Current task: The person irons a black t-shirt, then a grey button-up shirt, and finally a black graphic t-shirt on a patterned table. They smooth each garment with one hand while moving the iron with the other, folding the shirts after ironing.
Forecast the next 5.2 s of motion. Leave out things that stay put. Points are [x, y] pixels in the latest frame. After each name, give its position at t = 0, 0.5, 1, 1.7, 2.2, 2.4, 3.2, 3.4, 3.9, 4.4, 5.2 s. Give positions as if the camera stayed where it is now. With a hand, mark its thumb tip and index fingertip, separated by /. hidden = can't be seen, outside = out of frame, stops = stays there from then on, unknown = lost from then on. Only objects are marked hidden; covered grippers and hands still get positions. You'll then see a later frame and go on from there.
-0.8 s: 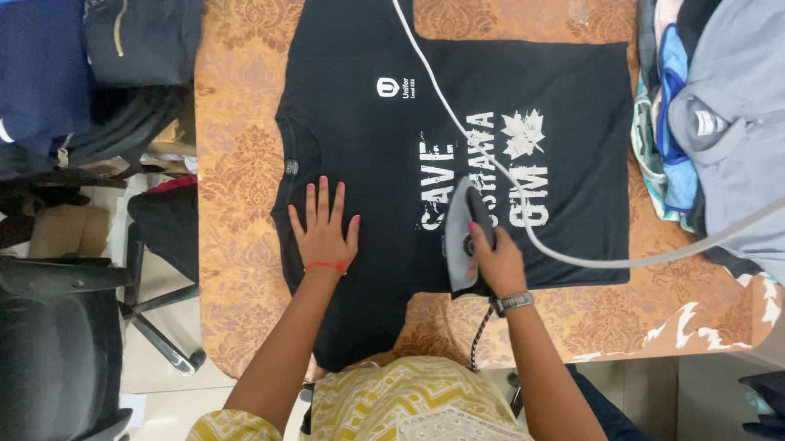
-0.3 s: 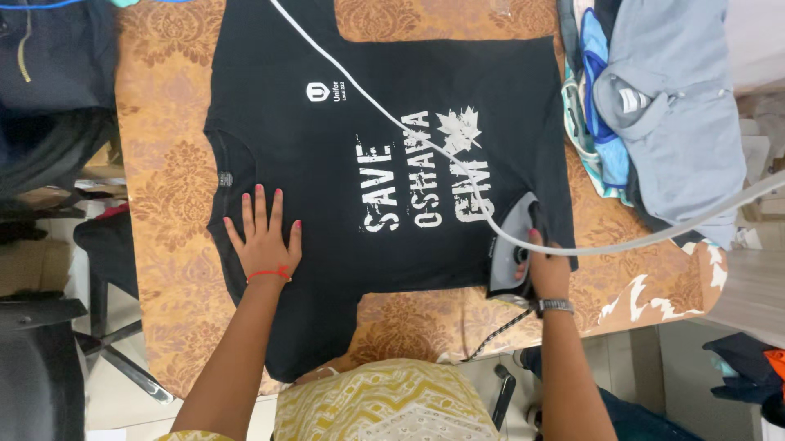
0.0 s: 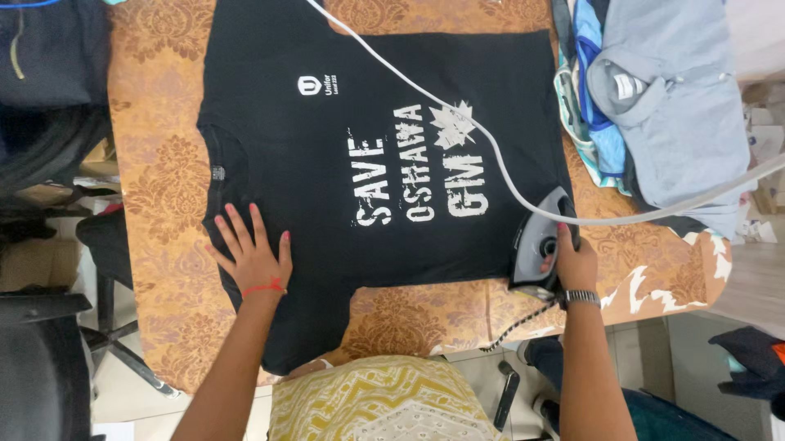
grey and black iron: [541, 246] [515, 256] [221, 128] [185, 193] [276, 178] [319, 142] [508, 97] [444, 143] [323, 207] [516, 186] [488, 274]
left hand: [285, 234]/[250, 206] [252, 316]/[224, 294] [240, 189]/[205, 163] [184, 201]/[162, 171] [222, 211]/[188, 184] [283, 170]/[260, 135] [274, 171]/[254, 139] [248, 177]/[234, 149] [254, 225]/[239, 196] [256, 216]/[240, 187] [327, 280]/[311, 249]
right hand: [566, 226]/[560, 244] [544, 235]/[546, 251] [224, 118]/[256, 126] [210, 204]/[244, 191] [308, 183]/[334, 183] [342, 143]/[363, 153] [527, 82]/[534, 104] [465, 141]/[470, 151] [322, 198]/[343, 201] [537, 168]/[540, 183] [491, 258]/[512, 257]

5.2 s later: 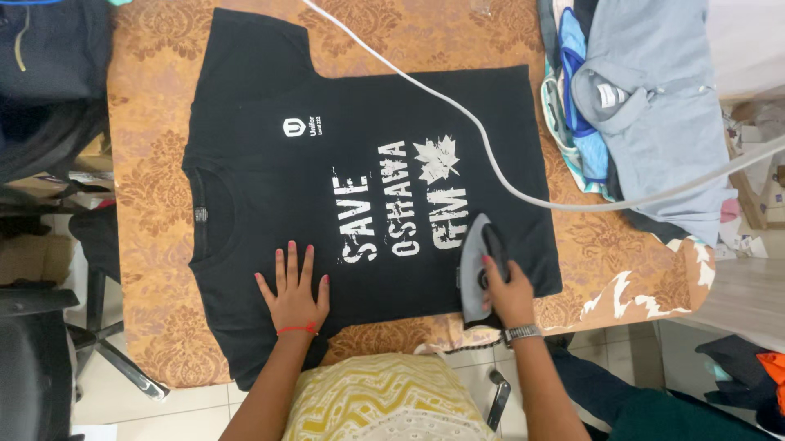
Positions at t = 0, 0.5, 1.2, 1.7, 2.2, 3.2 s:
grey and black iron: [482, 272] [605, 272] hidden hidden [588, 261] [588, 261]
black printed t-shirt: [362, 198] [362, 198] [361, 200] [360, 212] outside [372, 124]
left hand: [325, 279]/[310, 249] [285, 300]/[261, 272] [195, 134]/[152, 120] [188, 107]/[195, 123] outside [251, 194]/[225, 168]
right hand: [485, 260]/[505, 262] [605, 244]/[623, 250] [521, 118]/[522, 108] [496, 81]/[501, 78] outside [503, 211]/[525, 185]

